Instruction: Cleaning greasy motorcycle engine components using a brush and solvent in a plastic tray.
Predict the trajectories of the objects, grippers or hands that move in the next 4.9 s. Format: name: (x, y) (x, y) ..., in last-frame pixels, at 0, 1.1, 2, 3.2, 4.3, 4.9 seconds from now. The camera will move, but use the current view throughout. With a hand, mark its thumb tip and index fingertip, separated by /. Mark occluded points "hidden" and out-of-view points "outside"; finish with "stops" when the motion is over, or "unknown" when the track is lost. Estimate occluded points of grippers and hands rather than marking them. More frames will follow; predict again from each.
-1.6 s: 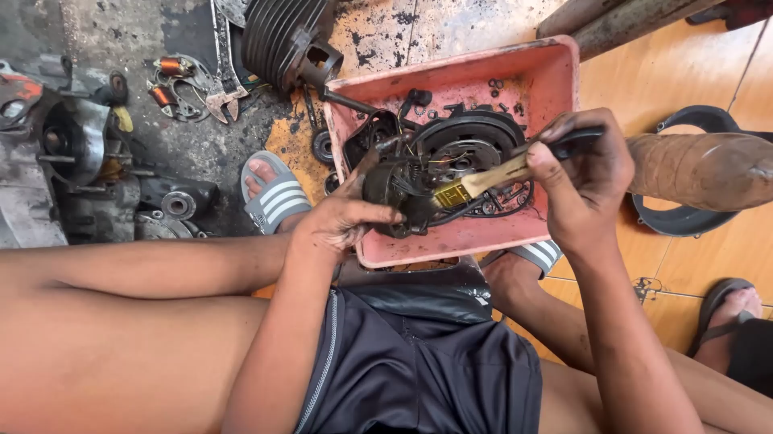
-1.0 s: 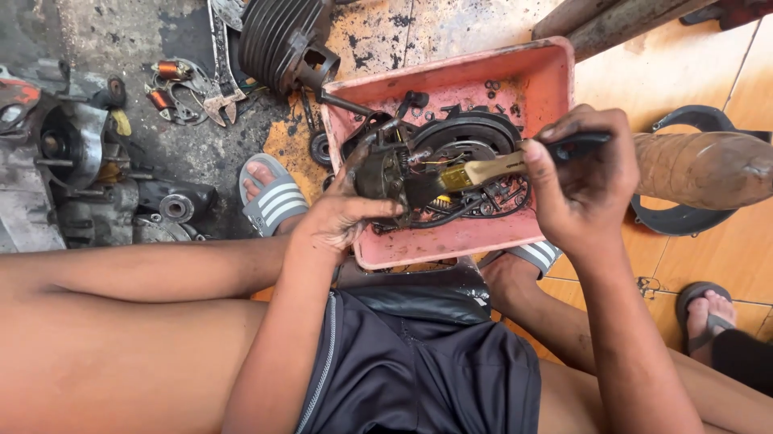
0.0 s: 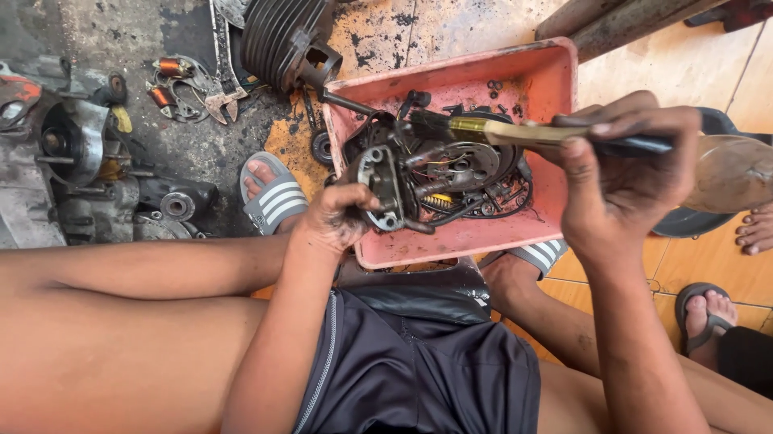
paintbrush with wooden handle: (537, 135) (479, 190) (463, 181) (508, 175) (487, 188) (492, 194)
greasy metal engine housing with spring lever: (383, 183) (384, 187) (384, 184) (368, 155) stops
left hand: (369, 195)/(371, 193) (378, 224)/(380, 147) (381, 226)/(388, 143) (352, 182)/(361, 174) (341, 173)/(355, 150) (336, 173)/(354, 139)
right hand: (574, 134)/(616, 131) (498, 183)/(540, 187) (485, 176)/(514, 175) (538, 154)/(577, 160) (510, 185)/(550, 189) (514, 193)/(560, 191)

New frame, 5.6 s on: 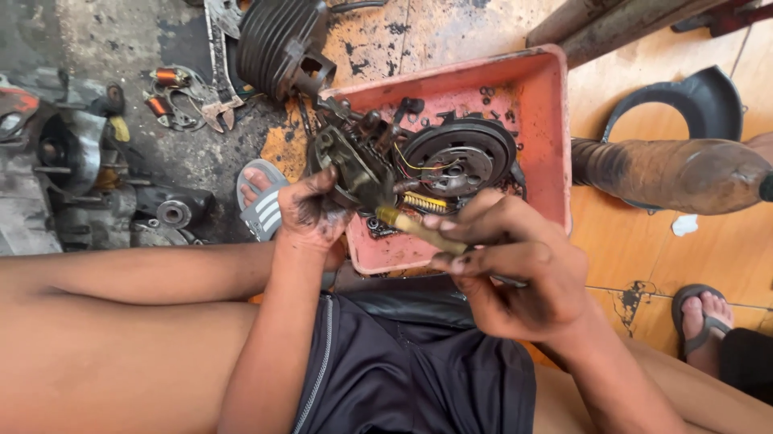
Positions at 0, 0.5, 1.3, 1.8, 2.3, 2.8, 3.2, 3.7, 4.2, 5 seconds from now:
paintbrush with wooden handle: (437, 240) (476, 204) (448, 225) (437, 242) (478, 231) (438, 244) (454, 244) (496, 204) (478, 195) (460, 190)
greasy metal engine housing with spring lever: (354, 162) (359, 163) (368, 171) (373, 173) (360, 160) (362, 170) stops
left hand: (331, 174)/(346, 148) (331, 188)/(369, 125) (348, 188)/(366, 159) (340, 174)/(358, 156) (317, 169)/(361, 120) (327, 178)/(371, 132) (325, 178)/(383, 125) (337, 190)/(369, 156) (353, 177)/(358, 176) (353, 148)/(376, 134)
right hand: (446, 264)/(472, 262) (497, 219)/(527, 229) (462, 256)/(484, 258) (471, 274)/(461, 271) (484, 261)/(528, 259) (462, 275)/(465, 272) (476, 270)/(488, 268) (521, 217)/(569, 223) (503, 206)/(545, 213) (478, 202)/(511, 201)

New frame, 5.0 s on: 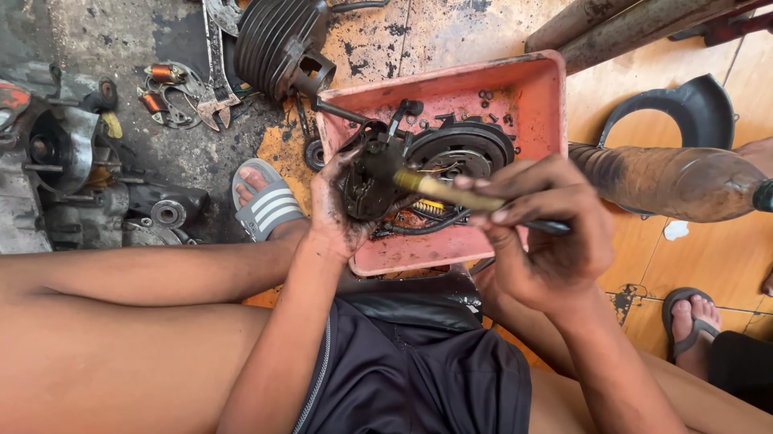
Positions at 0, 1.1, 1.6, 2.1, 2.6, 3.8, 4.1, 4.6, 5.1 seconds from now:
paintbrush with wooden handle: (465, 199) (453, 223) (443, 196) (408, 263) (422, 244) (516, 183) (499, 193) stops
greasy metal engine housing with spring lever: (367, 178) (361, 173) (356, 175) (355, 172) (353, 176) (382, 192) stops
left hand: (354, 152)/(378, 138) (337, 149)/(364, 146) (331, 144)/(364, 138) (330, 145)/(377, 138) (326, 150)/(354, 150) (369, 165)/(378, 163) (369, 163)/(392, 159) (365, 159)/(382, 155) (365, 156)/(392, 149)
right hand: (483, 212)/(516, 211) (473, 247)/(505, 258) (484, 180)/(515, 192) (428, 284)/(458, 290) (434, 275)/(447, 288) (546, 212)/(597, 235) (525, 211)/(579, 223) (521, 216)/(566, 225) (522, 206)/(557, 228)

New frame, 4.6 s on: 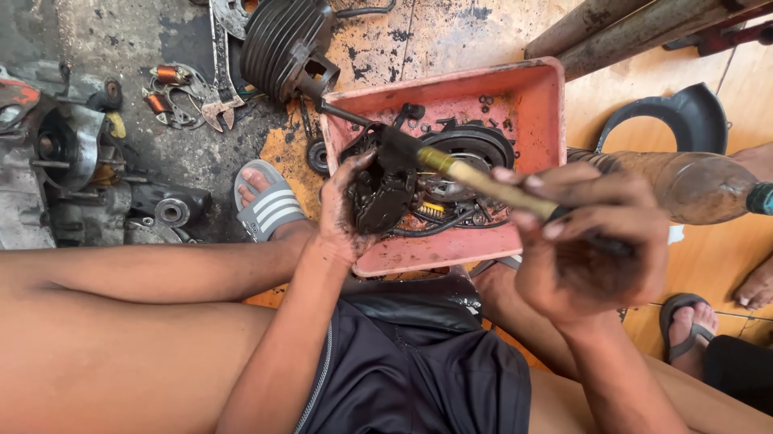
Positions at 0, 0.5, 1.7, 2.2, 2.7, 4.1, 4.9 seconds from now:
paintbrush with wooden handle: (502, 193) (501, 190) (519, 216) (508, 207) (471, 215) (507, 209) (506, 182)
greasy metal engine housing with spring lever: (382, 193) (380, 193) (367, 205) (371, 197) (363, 192) (369, 198) (373, 202)
left hand: (367, 158)/(385, 155) (368, 155)/(394, 149) (361, 159)/(391, 154) (357, 156)/(388, 151) (345, 155)/(376, 146) (353, 162)/(379, 160) (360, 160)/(379, 170)
right hand: (525, 210)/(568, 219) (526, 201)/(559, 222) (542, 233)/(587, 262) (535, 224)/(572, 235) (486, 228)/(517, 245) (523, 208)/(565, 219) (533, 167)/(572, 176)

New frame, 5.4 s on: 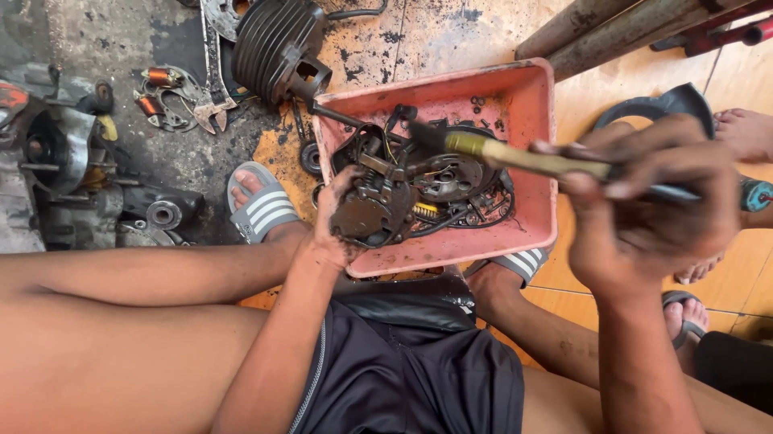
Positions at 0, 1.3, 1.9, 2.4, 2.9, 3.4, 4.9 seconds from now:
paintbrush with wooden handle: (543, 164) (490, 200) (485, 192) (505, 179) (521, 193) (460, 221) (507, 193)
greasy metal engine housing with spring lever: (372, 207) (391, 208) (374, 195) (371, 194) (383, 205) stops
left hand: (366, 185)/(373, 175) (381, 167)/(386, 195) (384, 181)/(361, 169) (378, 176)/(363, 179) (361, 168)/(368, 203) (357, 168)/(362, 205) (370, 171)/(377, 201)
right hand: (573, 162)/(630, 175) (500, 199)/(535, 213) (513, 193)/(549, 214) (523, 163)/(557, 192) (545, 194)/(596, 202) (472, 260)/(484, 261) (521, 196)/(570, 208)

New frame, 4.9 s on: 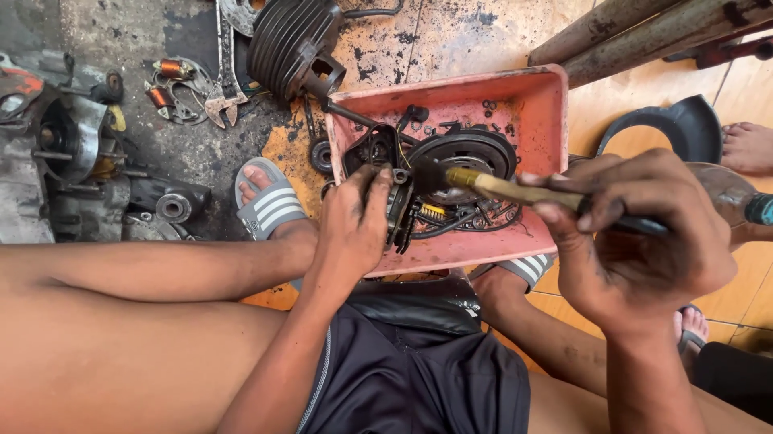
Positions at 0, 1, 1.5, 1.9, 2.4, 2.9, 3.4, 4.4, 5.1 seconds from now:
paintbrush with wooden handle: (531, 197) (485, 235) (499, 218) (539, 170) (533, 170) (516, 192) (493, 225) (556, 206) (545, 241)
greasy metal engine housing with spring lever: (397, 207) (389, 189) (398, 197) (399, 198) (395, 200) (394, 198) (393, 192) (401, 215) (398, 209)
left hand: (386, 170)/(391, 200) (369, 157)/(377, 190) (379, 162)/(383, 198) (377, 164)/(384, 197) (369, 166)/(371, 201) (368, 165)/(384, 197) (368, 163)/(391, 175) (389, 171)/(399, 180) (389, 175)/(412, 186)
right hand: (546, 200)/(596, 213) (496, 243)/(524, 251) (512, 215)/(543, 230) (559, 177)/(590, 194) (544, 185)/(580, 199) (543, 197)/(562, 211) (534, 232)/(544, 241) (597, 195)/(646, 210) (590, 230)/(646, 246)

